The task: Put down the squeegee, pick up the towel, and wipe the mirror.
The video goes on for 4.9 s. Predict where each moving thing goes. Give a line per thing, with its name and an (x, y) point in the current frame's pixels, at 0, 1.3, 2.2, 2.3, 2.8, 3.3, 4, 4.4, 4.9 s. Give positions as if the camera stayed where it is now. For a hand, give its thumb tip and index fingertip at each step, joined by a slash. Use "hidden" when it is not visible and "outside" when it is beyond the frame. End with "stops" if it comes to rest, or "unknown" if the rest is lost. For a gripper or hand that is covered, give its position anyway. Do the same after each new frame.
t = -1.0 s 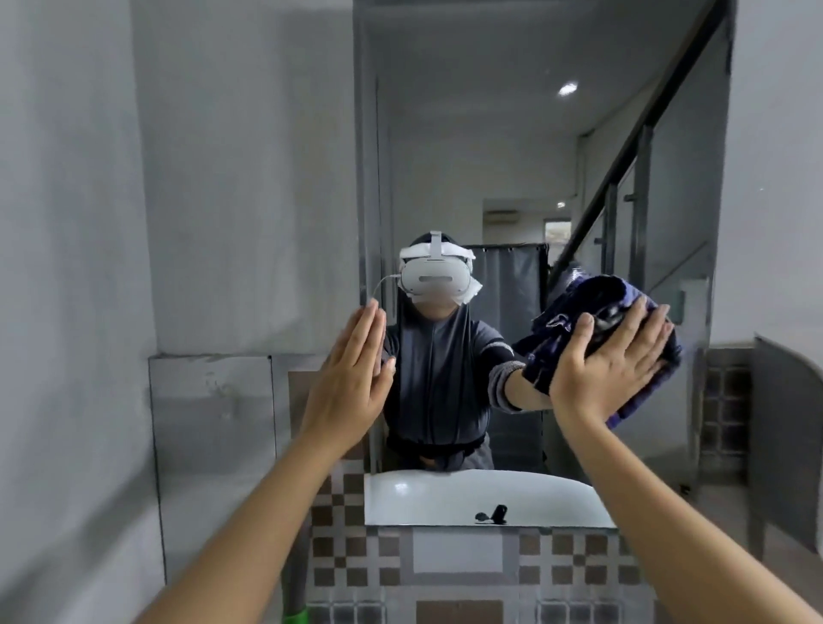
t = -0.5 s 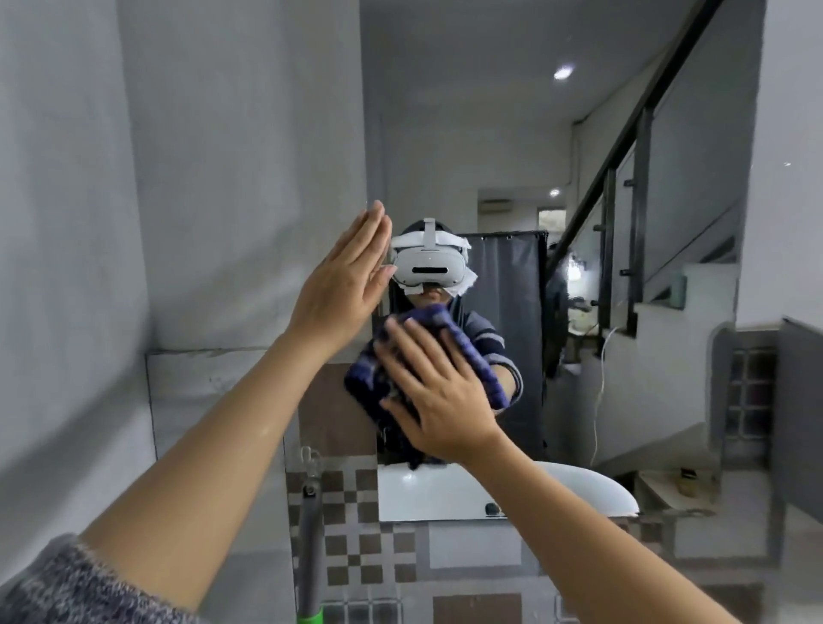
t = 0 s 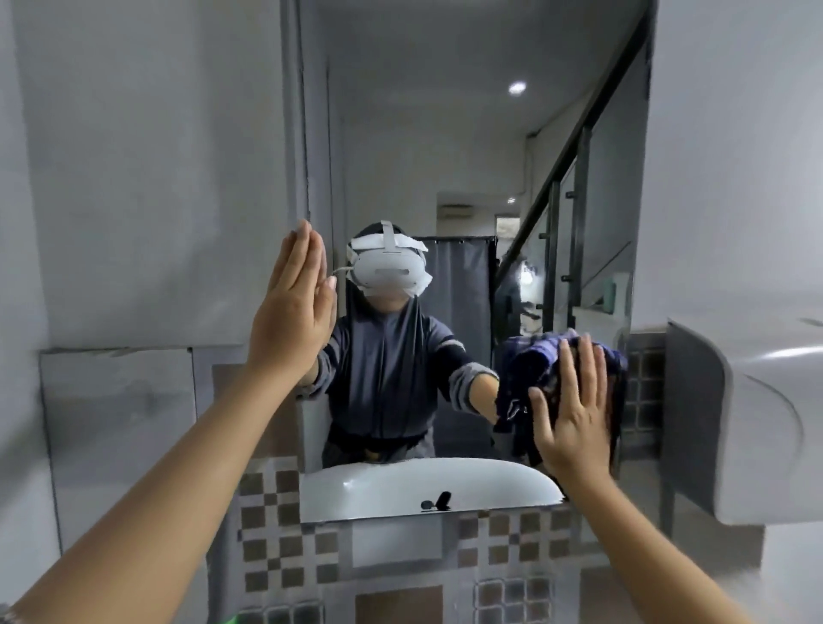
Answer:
blue plaid towel: (561, 392) (558, 483) (372, 513) (372, 516) (361, 525) (355, 569) outside outside outside
left hand: (330, 272)/(313, 229) (332, 319)/(311, 277) (305, 503)/(309, 493) (314, 516)/(312, 498) (316, 503)/(319, 493) (321, 504)/(328, 492) outside outside (72, 558)/(99, 519)
right hand: (536, 386)/(564, 341) (554, 462)/(599, 455) (332, 526)/(340, 472) (331, 529)/(340, 475) (366, 527)/(366, 480) (390, 528)/(415, 498) (276, 588)/(260, 587) outside (191, 503)/(183, 497)

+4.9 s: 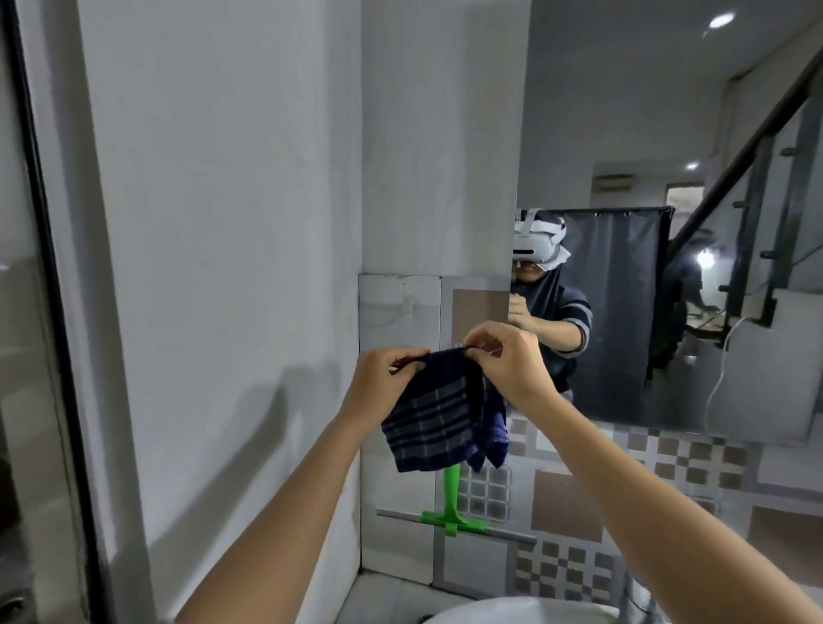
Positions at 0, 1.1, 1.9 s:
blue plaid towel: (444, 409) (407, 331) (405, 332)
left hand: (422, 364)/(430, 349) (388, 292)/(389, 284) (396, 305)/(399, 299)
right hand: (470, 354)/(467, 349) (420, 292)/(414, 288) (414, 307)/(414, 293)

